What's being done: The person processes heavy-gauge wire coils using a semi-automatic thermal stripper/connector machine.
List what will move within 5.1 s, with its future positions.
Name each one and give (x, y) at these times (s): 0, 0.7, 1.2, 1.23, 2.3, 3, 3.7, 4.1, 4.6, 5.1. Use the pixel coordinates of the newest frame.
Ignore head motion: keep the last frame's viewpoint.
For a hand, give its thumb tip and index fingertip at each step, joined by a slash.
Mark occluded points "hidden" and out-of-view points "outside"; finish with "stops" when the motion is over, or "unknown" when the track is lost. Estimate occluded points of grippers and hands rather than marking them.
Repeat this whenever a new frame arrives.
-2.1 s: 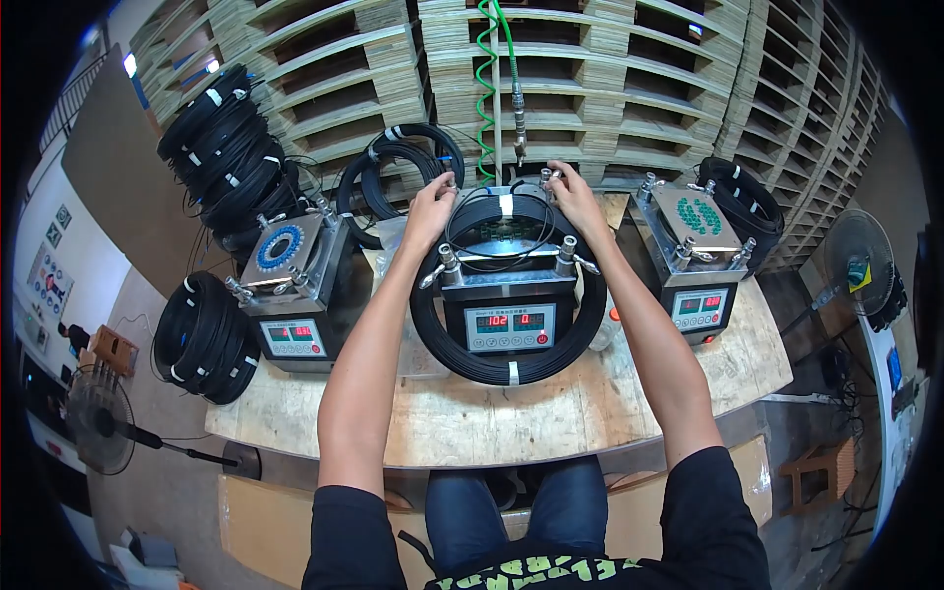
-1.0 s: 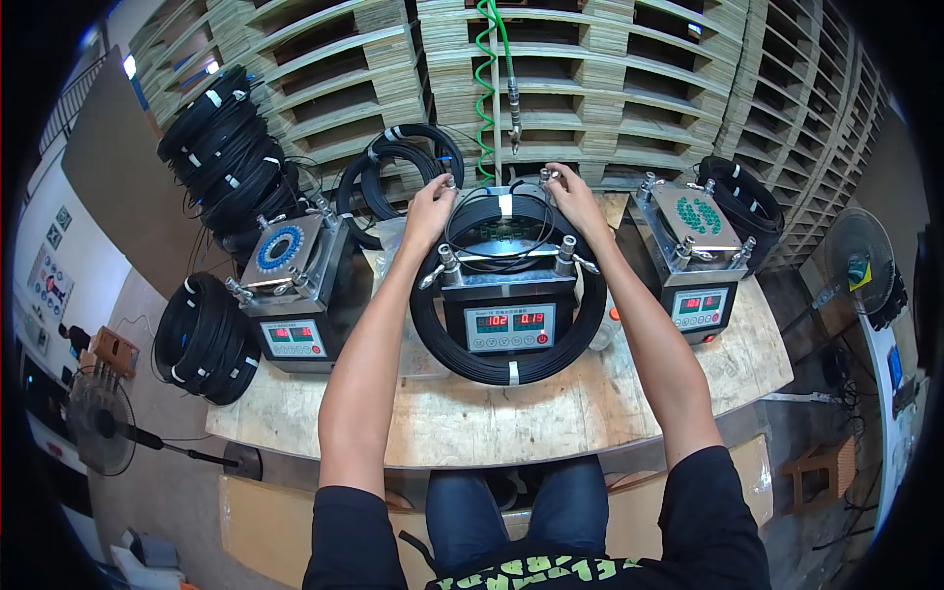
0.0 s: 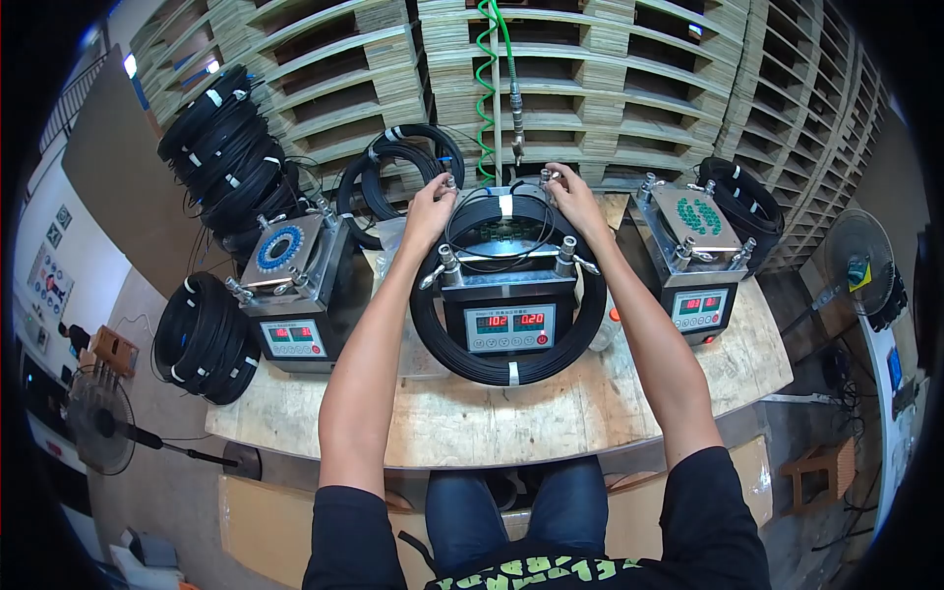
left hand: (452, 193)/(447, 175) (442, 185)/(447, 177) (437, 182)/(446, 174) (437, 183)/(446, 175) (443, 186)/(441, 178) (446, 181)/(442, 172) (446, 179)/(459, 183) (439, 173)/(458, 185) stops
right hand: (549, 183)/(546, 168) (552, 168)/(545, 167) stops

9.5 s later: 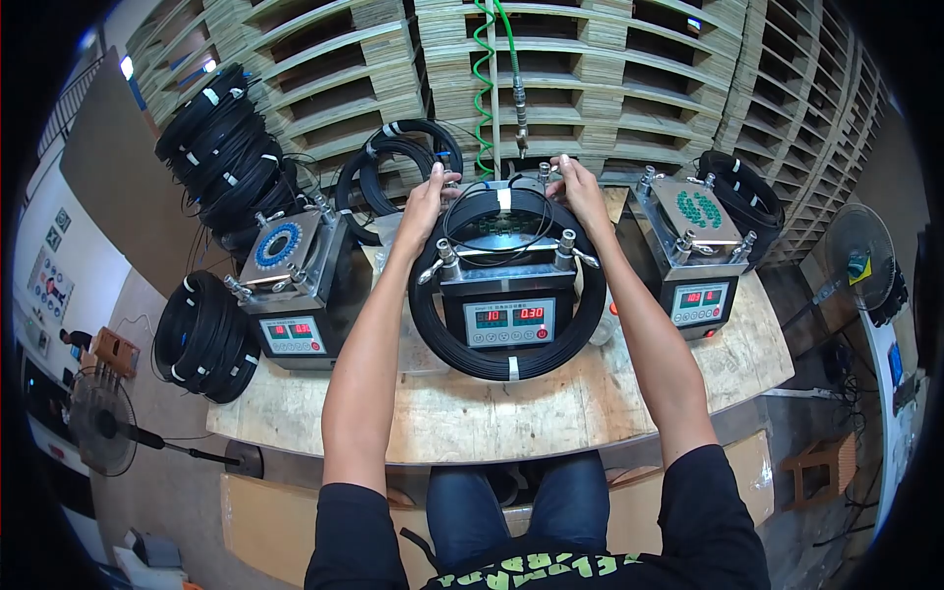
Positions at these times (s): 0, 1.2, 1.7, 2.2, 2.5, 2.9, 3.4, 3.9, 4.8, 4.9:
left hand: (436, 164)/(458, 180) (448, 171)/(456, 181) (444, 190)/(453, 185) (442, 191)/(451, 186) (442, 191)/(451, 187) (442, 192)/(450, 187) (441, 193)/(449, 188) (431, 168)/(403, 173) (437, 166)/(437, 175) (441, 163)/(443, 171)
right hand: (563, 156)/(549, 164) (565, 166)/(552, 162) (566, 162)/(561, 169) (563, 160)/(561, 154) (558, 155)/(574, 143) (534, 169)/(525, 165) (551, 169)/(545, 159) (572, 197)/(569, 187) (572, 196)/(566, 196) (572, 196)/(565, 195)

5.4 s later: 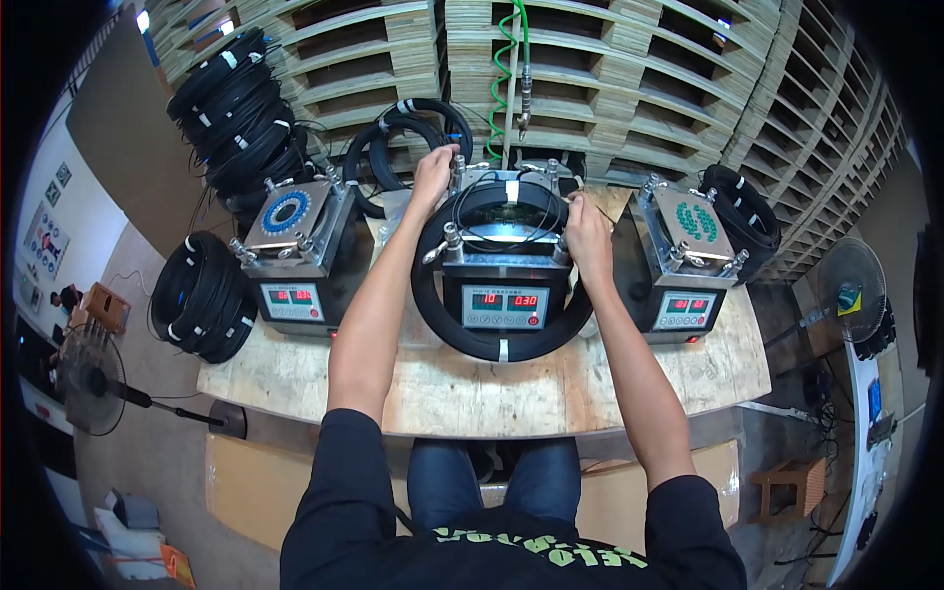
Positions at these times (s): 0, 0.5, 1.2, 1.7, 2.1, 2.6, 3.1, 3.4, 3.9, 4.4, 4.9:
left hand: (445, 149)/(458, 151) (445, 249)/(432, 231) (468, 266)/(467, 265) (479, 272)/(440, 206) stops
right hand: (580, 198)/(574, 200) (590, 210)/(584, 208) (593, 233)/(597, 231) (582, 263)/(600, 259) (569, 266)/(597, 262) (569, 277)/(570, 267) (522, 179)/(520, 175) (518, 181)/(515, 171) (542, 177)/(551, 180) (560, 177)/(567, 181) (558, 178)/(565, 183)

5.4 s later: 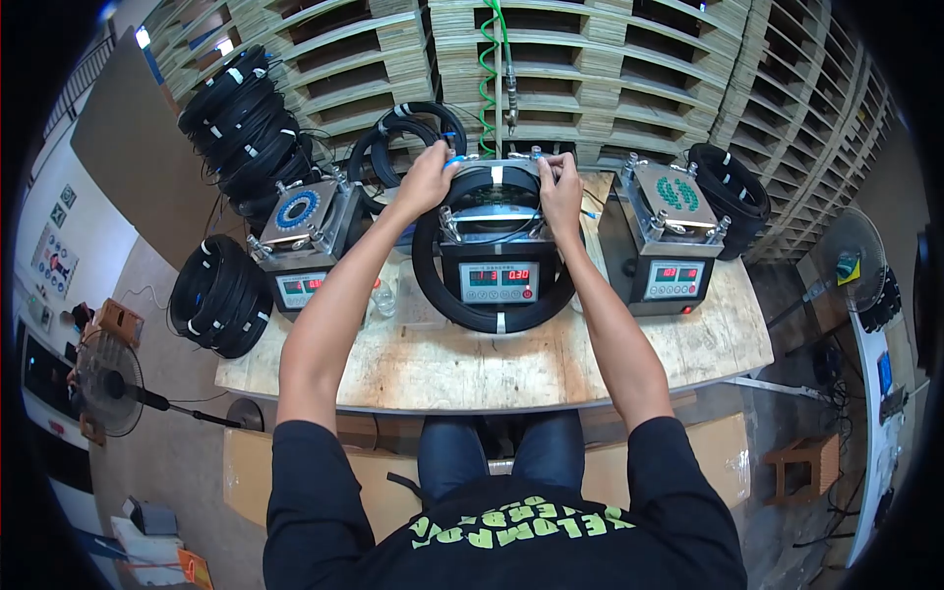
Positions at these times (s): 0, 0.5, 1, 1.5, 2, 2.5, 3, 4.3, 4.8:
black cable coil with white tape: (496, 249) (496, 255) (498, 252) (499, 252) (494, 246) (496, 398) stops
metal fixture plate with green connectors: (496, 201) (496, 201) (496, 201) (496, 201) (496, 201) (496, 201) (496, 201) (486, 165) (474, 148)
left hand: (458, 161)/(448, 155) (434, 215)/(443, 219) (407, 225)/(414, 208) (447, 283)/(412, 239) (430, 285)/(392, 237) (438, 418)/(416, 373) (442, 402)/(419, 370) (450, 185)/(452, 172) (440, 188)/(444, 181)
right hand: (542, 159)/(550, 165) (554, 200)/(552, 201) (579, 205)/(568, 189) (558, 264)/(582, 225) (567, 264)/(591, 218) (562, 406)/(575, 366) (558, 391)/(571, 359) (519, 146)/(517, 157) (504, 137)/(510, 140)

